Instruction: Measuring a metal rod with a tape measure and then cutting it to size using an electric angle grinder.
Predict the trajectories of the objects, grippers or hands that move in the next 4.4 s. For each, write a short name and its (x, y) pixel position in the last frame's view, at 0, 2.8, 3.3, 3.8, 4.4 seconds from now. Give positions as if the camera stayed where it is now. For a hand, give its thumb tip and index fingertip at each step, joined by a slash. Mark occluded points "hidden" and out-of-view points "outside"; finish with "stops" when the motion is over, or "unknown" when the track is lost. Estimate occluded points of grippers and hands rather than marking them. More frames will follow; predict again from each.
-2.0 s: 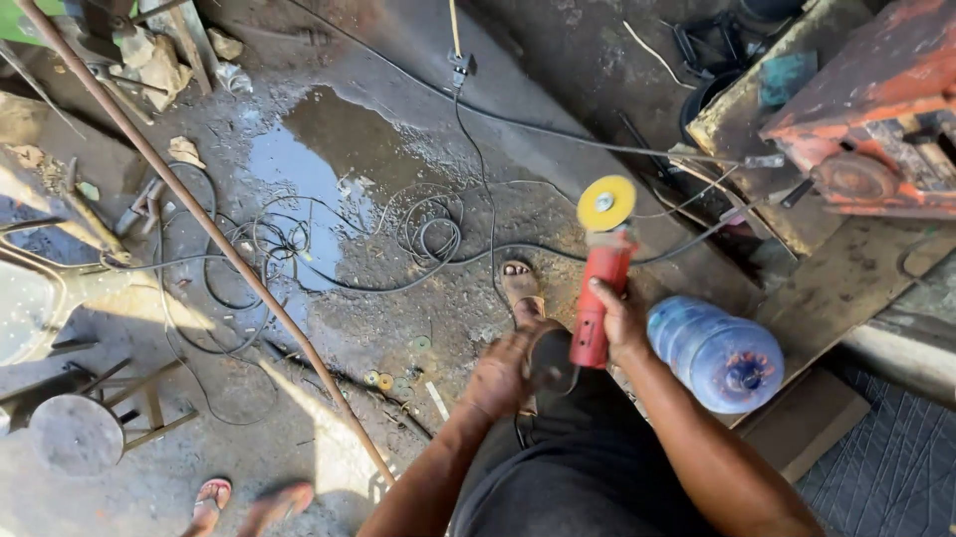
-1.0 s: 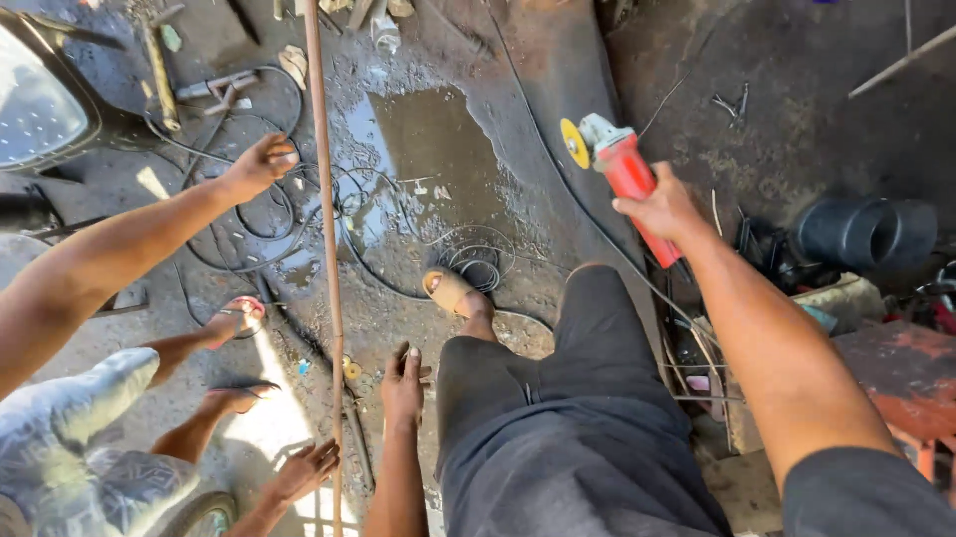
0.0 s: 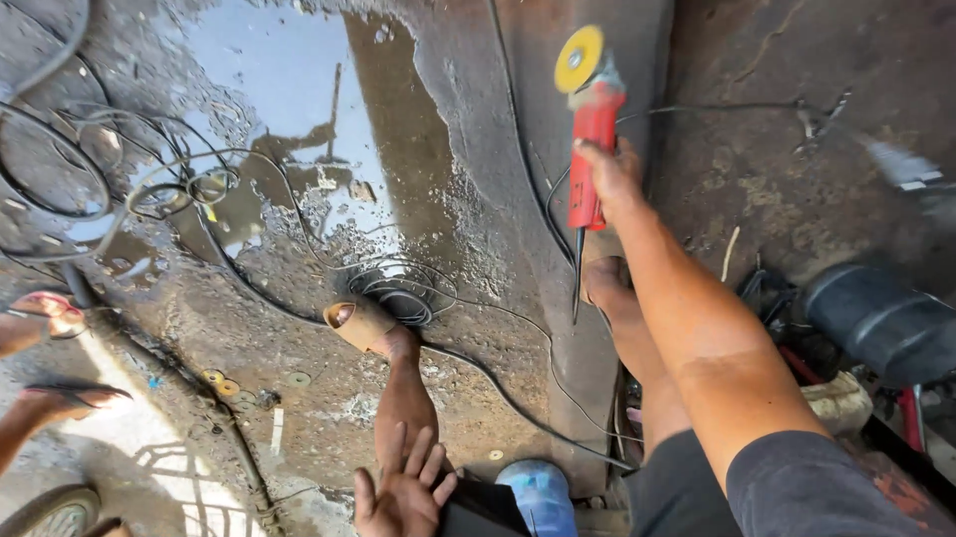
red angle grinder with yellow disc: (593, 127) (553, 91) stops
left hand: (360, 472)/(404, 428) outside outside outside outside

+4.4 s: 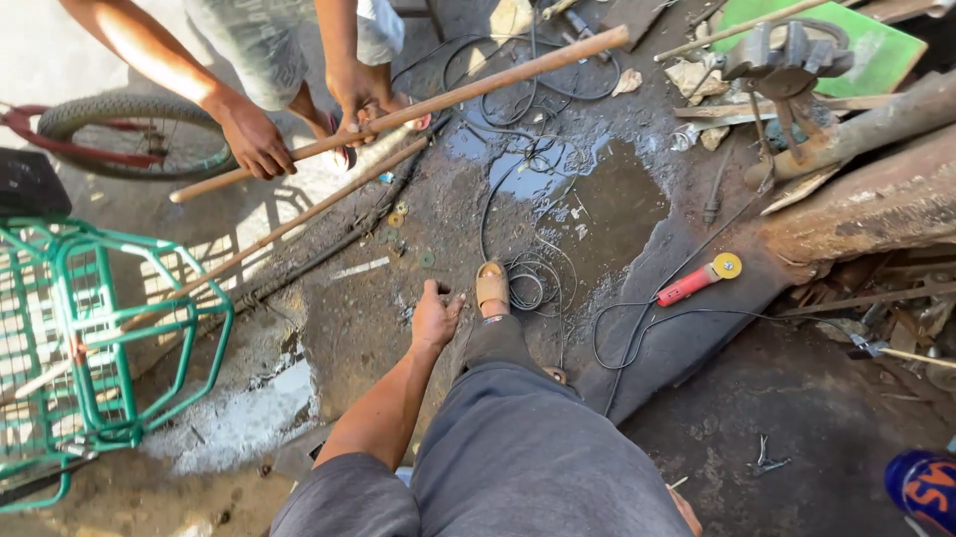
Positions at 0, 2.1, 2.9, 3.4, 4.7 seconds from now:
left hand: (462, 296)/(447, 294) (395, 350)/(393, 348) (352, 356)/(351, 361) (341, 408)/(342, 413) (357, 369)/(356, 374)
right hand: (671, 483)/(676, 491) (675, 420)/(682, 424) (610, 493)/(622, 500) (586, 460)/(592, 463) (572, 480)/(574, 481)

